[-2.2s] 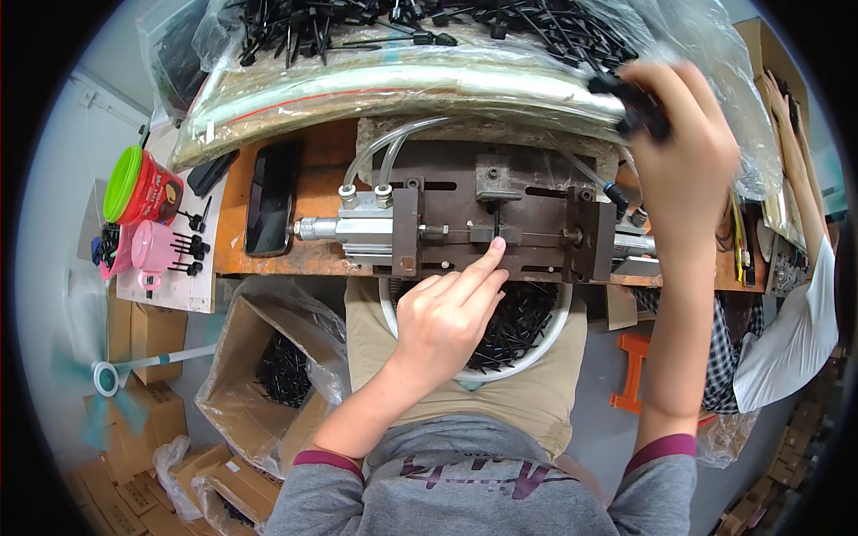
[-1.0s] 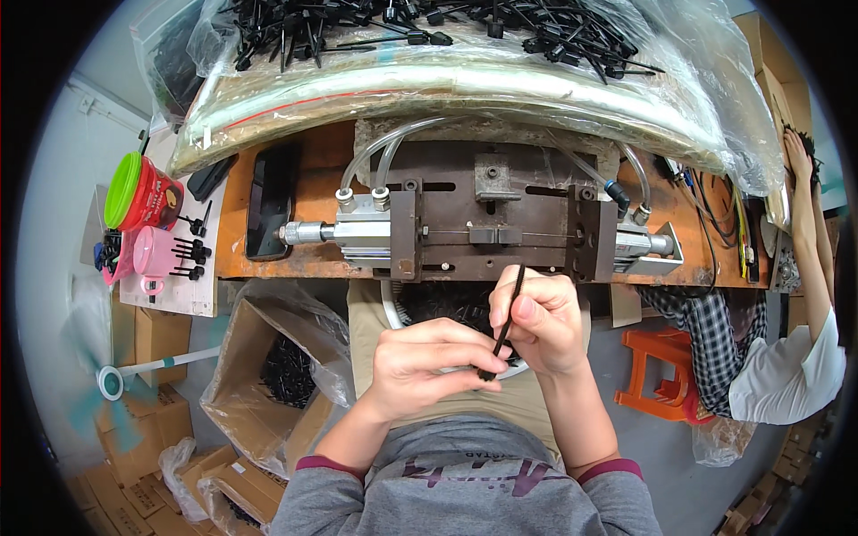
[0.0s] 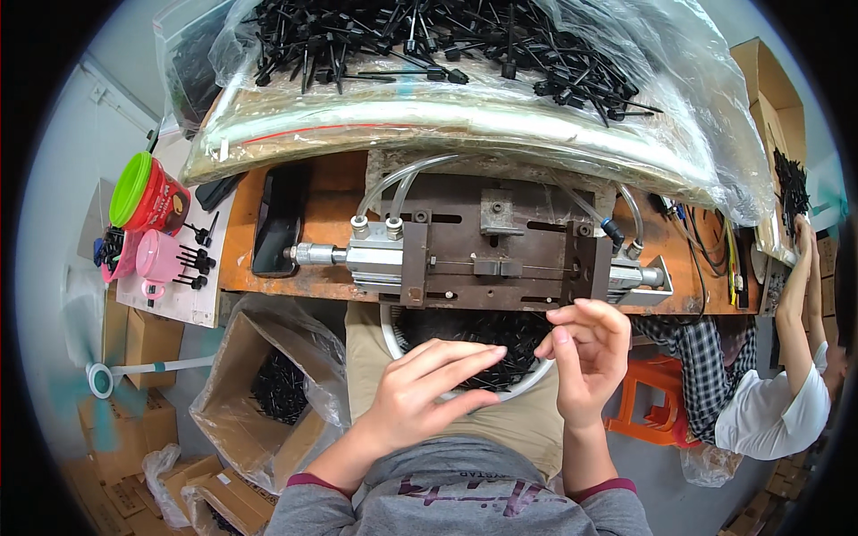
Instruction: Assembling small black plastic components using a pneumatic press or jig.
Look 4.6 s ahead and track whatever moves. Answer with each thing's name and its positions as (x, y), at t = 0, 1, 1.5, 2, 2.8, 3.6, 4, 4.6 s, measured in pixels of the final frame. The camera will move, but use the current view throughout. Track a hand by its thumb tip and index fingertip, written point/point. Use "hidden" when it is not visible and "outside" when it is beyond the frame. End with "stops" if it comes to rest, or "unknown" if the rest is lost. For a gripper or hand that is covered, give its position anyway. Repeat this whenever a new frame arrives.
left hand: (494, 415)/(502, 357) (552, 475)/(519, 458) (484, 406)/outside (503, 420)/(469, 520) (452, 326)/(448, 324) (451, 327)/(449, 320) (427, 323)/(447, 343) outside/(520, 486)
right hand: (562, 330)/(576, 302) (499, 389)/(495, 386) (496, 390)/(488, 388) (495, 393)/(487, 389) unknown

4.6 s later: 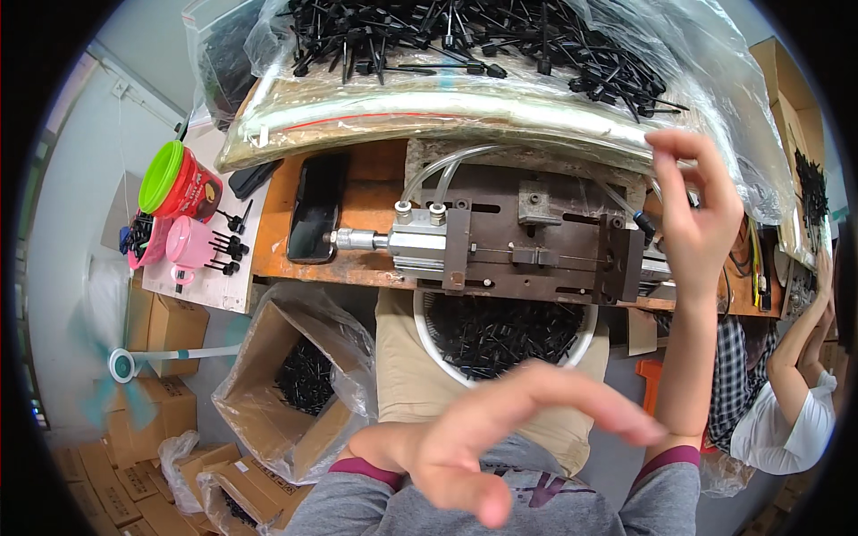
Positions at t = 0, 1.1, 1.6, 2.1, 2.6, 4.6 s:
handful of black plastic stem parts: hidden (636, 60) (557, 318) (599, 320) (611, 332) (571, 352)
black plastic stem part: hidden hidden (530, 328) (535, 254) (535, 249) hidden
left hand: outside/(561, 463) (513, 397)/(519, 374) (531, 353)/(540, 302) (529, 326)/(536, 302) (531, 316)/(535, 295) (478, 344)/(474, 308)
right hand: (664, 154)/(655, 140) (621, 66)/(631, 54) (561, 317)/(561, 269) (591, 306)/(598, 284) (600, 318)/(615, 309) (566, 339)/(576, 331)

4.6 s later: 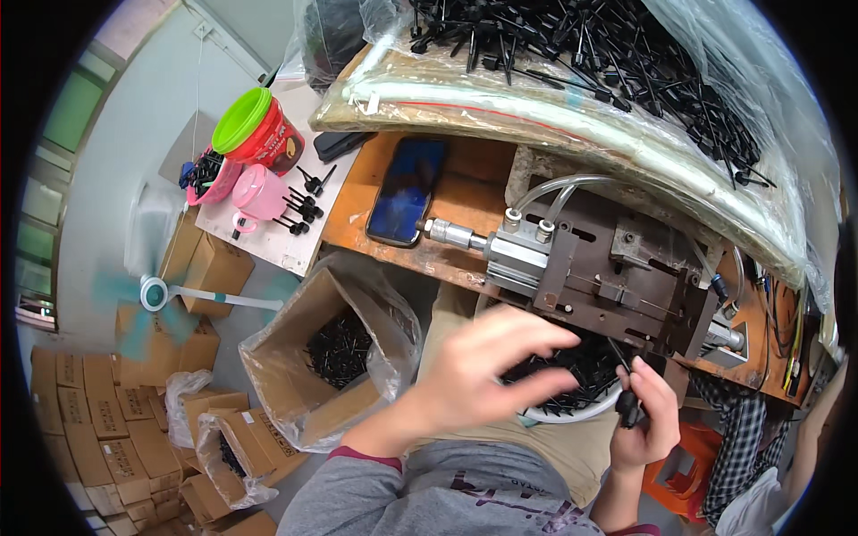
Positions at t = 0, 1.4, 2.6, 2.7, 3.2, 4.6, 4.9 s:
handful of black plastic stem parts: (627, 394) (666, 394) (688, 404) (686, 401) (644, 375) (632, 377) (630, 361)
black plastic stem part: hidden hidden hidden hidden (642, 387) (621, 286) (620, 286)
left hand: (552, 368)/(561, 332) (606, 360)/(614, 341) (601, 361)/(609, 341) (615, 401)/(626, 383) (625, 412)/(639, 391) (590, 353)/(603, 331) (591, 353)/(604, 332)
right hand: (625, 381)/(639, 376) (658, 387)/(667, 376) (682, 405)/(691, 379) (681, 402)/(687, 378) (647, 397)/(643, 368) (594, 403)/(620, 384) (598, 391)/(618, 375)

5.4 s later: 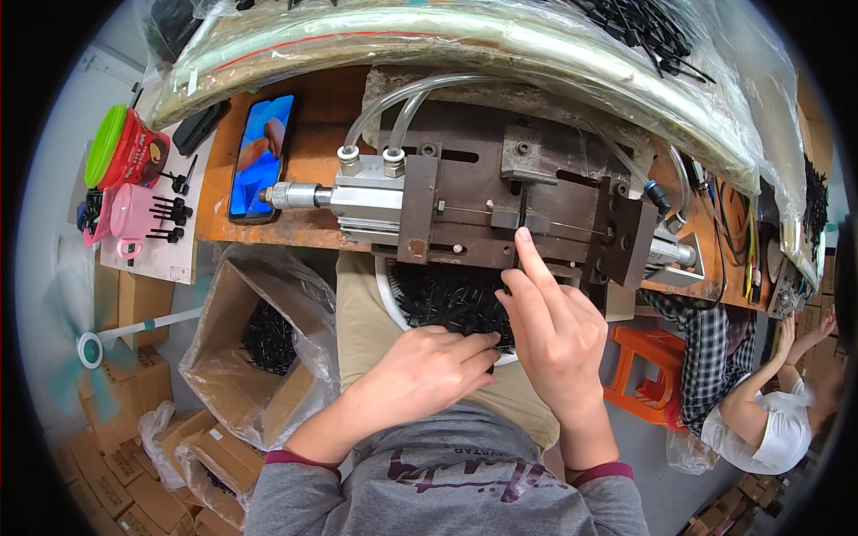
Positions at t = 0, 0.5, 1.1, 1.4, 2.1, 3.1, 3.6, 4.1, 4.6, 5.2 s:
left hand: (483, 377)/(489, 356) (490, 409)/(538, 386) outside outside outside outside outside (548, 499)/outside outside outside
right hand: (512, 295)/(519, 280) (508, 289)/(516, 273) (466, 366)/(474, 352) (466, 350)/(473, 335) (475, 346)/(480, 330) (477, 343)/(484, 331) (475, 344)/(482, 330) (475, 333)/(481, 319) (467, 336)/(473, 320) (464, 341)/(469, 326)

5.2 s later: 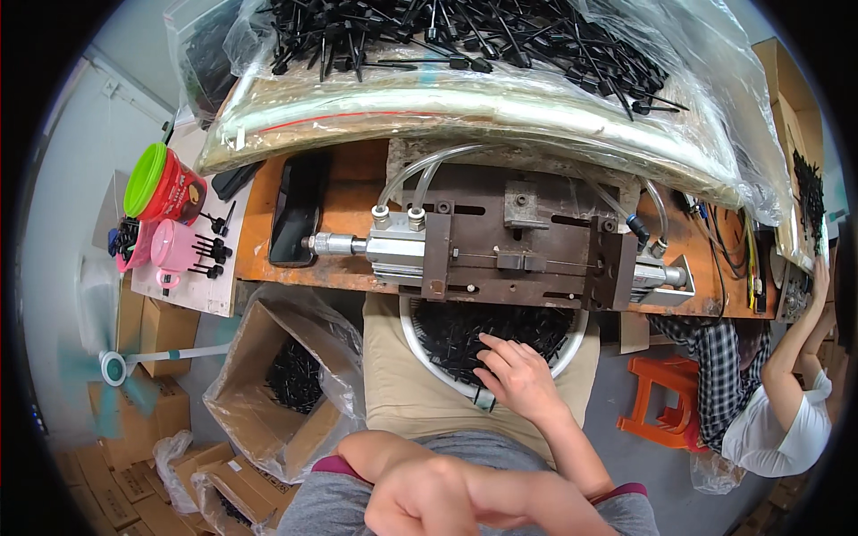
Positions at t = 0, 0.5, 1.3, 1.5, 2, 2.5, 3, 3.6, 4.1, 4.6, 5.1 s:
black plastic stem part: hidden hidden hidden hidden hidden hidden outside outside (678, 39) hidden hidden
left hand: outside outside (500, 425)/(475, 392) (488, 384)/(485, 360) (451, 403)/(422, 398) (443, 394)/(426, 375) (478, 425)/(467, 401) (500, 456)/(491, 397) (497, 460)/(486, 388) (494, 453)/(487, 386) (495, 447)/(485, 384)
right hand: (480, 373)/(485, 359) (479, 376)/(482, 360) (481, 377)/(487, 366) (494, 364)/(501, 355) (571, 115)/(573, 95) (508, 49)/(513, 26) (564, 9)/(570, 5) outside (667, 35)/(656, 28) (642, 72)/(661, 57) (499, 49)/(493, 42)

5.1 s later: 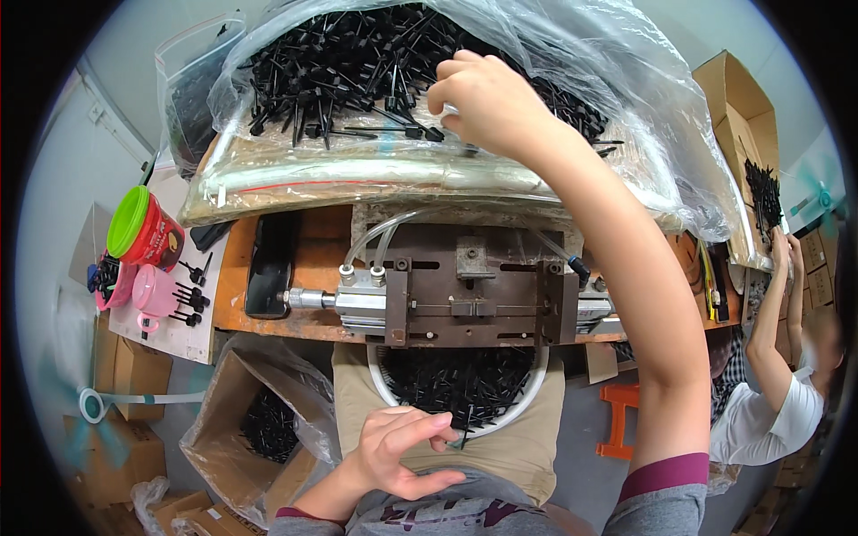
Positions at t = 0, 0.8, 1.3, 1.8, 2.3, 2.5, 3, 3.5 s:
black plastic stem part: hidden hidden hidden hidden (492, 53) (455, 89) (490, 364) (492, 371)
left hand: (465, 473)/(447, 415) (455, 470)/(437, 407) (446, 467)/(425, 408) (452, 462)/(435, 407) (448, 455)/(437, 403) (429, 428)/(397, 365) (456, 408)/(465, 385) (479, 424)/(489, 395)
right hand: (452, 116)/(447, 109) (478, 61)/(481, 45) (477, 71)/(475, 70) (485, 72)/(485, 66) (502, 52)/(498, 44) (507, 102)/(500, 91) (516, 363)/(514, 344) (525, 335)/(512, 334)

